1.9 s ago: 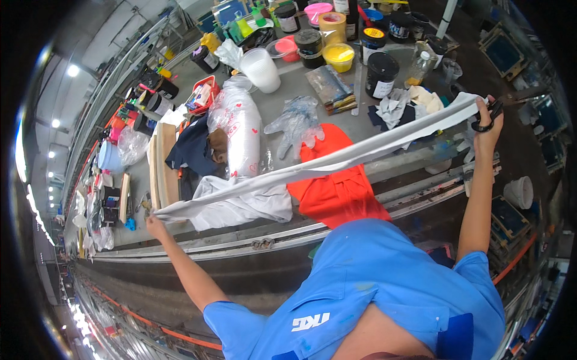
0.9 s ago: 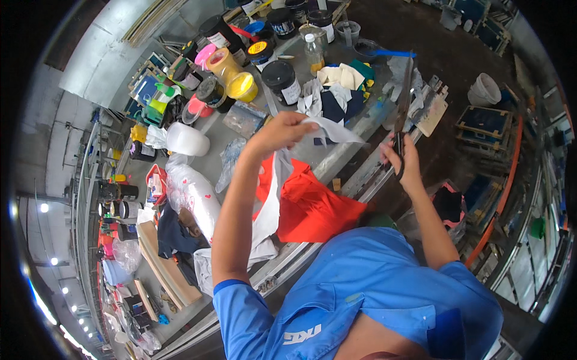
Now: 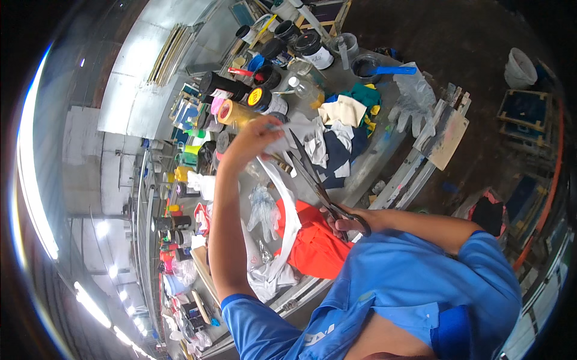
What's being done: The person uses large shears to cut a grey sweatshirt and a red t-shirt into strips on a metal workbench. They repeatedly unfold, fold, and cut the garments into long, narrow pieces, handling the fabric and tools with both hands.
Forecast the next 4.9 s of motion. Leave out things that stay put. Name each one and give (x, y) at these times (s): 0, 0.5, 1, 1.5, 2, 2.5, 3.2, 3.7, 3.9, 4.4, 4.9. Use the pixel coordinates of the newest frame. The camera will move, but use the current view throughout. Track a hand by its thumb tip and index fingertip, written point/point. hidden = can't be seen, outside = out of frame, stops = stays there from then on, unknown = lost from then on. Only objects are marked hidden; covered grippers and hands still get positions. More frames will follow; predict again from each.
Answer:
large black-handled shears: (322, 191) (324, 181) (331, 177) (331, 174) (335, 160) (367, 120) (306, 199) (317, 178) (323, 172) (355, 149) (343, 163)
narrow grey fabric strip: (288, 202) (298, 200) (297, 203) (296, 212) (295, 218) (302, 197) (274, 185) (284, 193) (283, 193) (308, 201) (269, 204)
left hand: (281, 135)/(277, 128) (291, 145)/(282, 138) (300, 144)/(291, 137) (306, 153)/(297, 147) (321, 189)/(312, 181) (294, 204)/(296, 210) (246, 140)/(252, 147) (280, 163)/(282, 171) (279, 162)/(282, 163) (305, 212)/(306, 210) (246, 152)/(248, 159)
right hand: (336, 225)/(324, 217) (329, 204)/(331, 206) (335, 207)/(339, 201) (337, 201)/(340, 194) (330, 200)/(334, 184) (350, 161)/(355, 143) (327, 228)/(313, 222) (324, 204)/(326, 205) (327, 203)/(333, 200) (337, 178)/(341, 158) (346, 187)/(336, 183)

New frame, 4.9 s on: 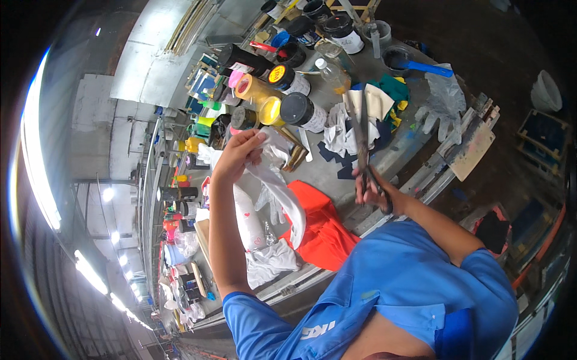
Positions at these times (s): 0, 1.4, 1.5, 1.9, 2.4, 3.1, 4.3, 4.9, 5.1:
large black-handled shears: (363, 157) (361, 152) (376, 143) (352, 166) (321, 187) (349, 158) (319, 181) (337, 163) (346, 161)
narrow grey fabric strip: (281, 191) (331, 199) (325, 196) (276, 185) (296, 157) (324, 173) (293, 139) (299, 154) (319, 168)
left hand: (262, 134)/(264, 141) (324, 206)/(320, 201) (311, 209)/(305, 206) (262, 148)/(265, 157) (297, 152)/(297, 164) (328, 184)/(326, 161) (284, 137)/(285, 149) (303, 158)/(301, 167) (327, 197)/(317, 201)
right hand: (363, 183)/(354, 176) (347, 194)/(349, 173) (355, 183)/(359, 161) (357, 209)/(348, 185) (333, 220)/(326, 210) (341, 194)/(342, 183) (334, 213)/(323, 207) (338, 197)/(341, 191) (336, 198)/(338, 181)

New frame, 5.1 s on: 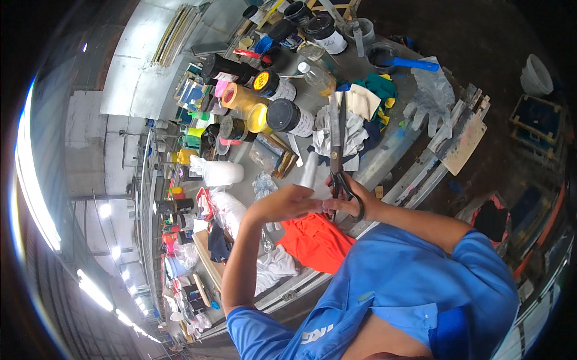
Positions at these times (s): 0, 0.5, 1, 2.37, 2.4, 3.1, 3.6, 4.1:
large black-handled shears: (336, 164) (361, 131) (308, 192) (348, 148) (346, 151) (319, 184) (321, 193) (323, 179)
narrow grey fabric strip: (309, 173) (297, 178) (260, 118) (275, 173) (269, 166) (281, 140) (290, 144) (290, 157)
left hand: (319, 202)/(310, 206) (266, 183)/(271, 190) (244, 128)/(250, 139) (266, 173)/(271, 183) (257, 162)/(264, 174) (281, 147)/(280, 159) (287, 149)/(279, 152) (293, 154)/(289, 160)
right hand: (328, 203)/(329, 184) (348, 178)/(350, 156) (332, 236)/(319, 218) (342, 192)/(341, 169) (342, 197)/(339, 174) (332, 213)/(324, 207) (333, 225)/(321, 213) (330, 207)/(332, 204)

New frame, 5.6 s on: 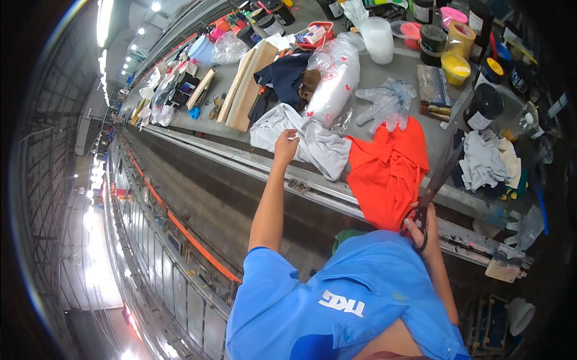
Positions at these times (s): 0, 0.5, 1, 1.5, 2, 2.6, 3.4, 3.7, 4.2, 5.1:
large black-handled shears: (427, 196) (376, 176) (396, 182) (383, 177) (439, 123) (539, 189) (450, 241) (466, 181) (428, 199) (499, 190)
large grey sweatshirt fabric: (302, 139) (292, 133) (303, 143) (317, 149) (317, 154) (278, 86) (345, 161) (354, 146) (348, 148) (318, 121)
left hand: (299, 139)/(294, 130) (321, 155)/(320, 147) (330, 184)/(340, 170) (310, 153)/(315, 147) (272, 149)/(271, 141) (198, 100)/(197, 91) (252, 150)/(249, 145) (279, 128)/(273, 115) (274, 152)/(275, 143) (206, 114)/(206, 110)
right hand: (409, 221)/(416, 207) (347, 200)/(357, 186) (371, 194)/(377, 187) (365, 193)/(380, 193) (414, 131)/(421, 130) (527, 165)/(531, 162) (446, 229)/(450, 232) (451, 174)/(452, 179) (415, 195)/(422, 203) (483, 181)/(487, 185)

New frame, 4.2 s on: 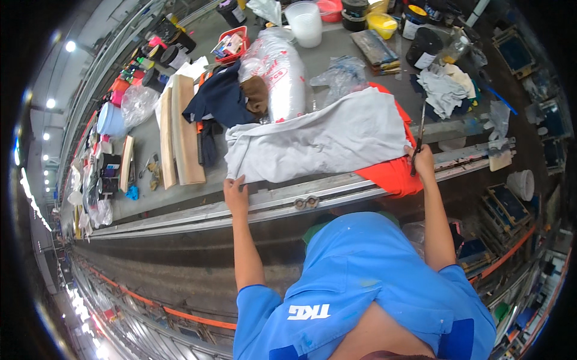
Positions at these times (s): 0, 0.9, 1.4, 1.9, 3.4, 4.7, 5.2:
large black-handled shears: (418, 144) (487, 103) (458, 178) (453, 133) (403, 201) (391, 181) (393, 177)
large grey sweatshirt fabric: (317, 142) (304, 122) (332, 181) (325, 153) (323, 153) (321, 157) (316, 160)
left hand: (246, 188)/(241, 178) (158, 184)/(155, 179) (231, 225)/(230, 221) (227, 172)/(220, 167) (377, 151)/(375, 154) (386, 167)/(385, 169) (387, 171)/(385, 174)
right hand: (406, 147)/(414, 151) (473, 103)/(474, 105) (448, 181)/(449, 184) (448, 134)/(443, 137) (405, 228)/(402, 229) (386, 202)/(391, 206) (391, 197)/(391, 202)

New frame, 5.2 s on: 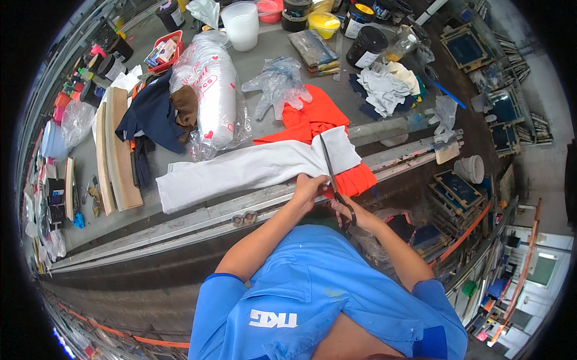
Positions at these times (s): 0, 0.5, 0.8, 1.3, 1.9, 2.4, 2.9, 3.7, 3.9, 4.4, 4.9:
large black-handled shears: (334, 182) (336, 177) (336, 170) (338, 156) (335, 133) (391, 92) (409, 123) (372, 190) (363, 190) (348, 175) (345, 170)
large grey sweatshirt fabric: (252, 169) (250, 168) (246, 170) (241, 170) (239, 173) (254, 126) (299, 136) (299, 122) (299, 126) (290, 128) (293, 132)
left hand: (327, 176)/(325, 179) (326, 178)/(323, 179) (327, 180)/(325, 179) (329, 185)/(325, 182) (281, 168)/(300, 170) (171, 154)/(180, 140) (324, 146)/(344, 157) (337, 107)/(341, 104) (343, 116)/(344, 113) (340, 131)/(332, 121) (345, 140)/(339, 130)
right hand: (333, 203)/(334, 208) (337, 204)/(346, 204) (344, 197)/(349, 197) (338, 178)/(346, 178) (319, 165)/(325, 154) (367, 108)/(372, 97) (394, 131)/(393, 127) (386, 220)/(367, 214) (370, 217)/(353, 209) (353, 206)/(338, 201) (346, 194)/(336, 197)

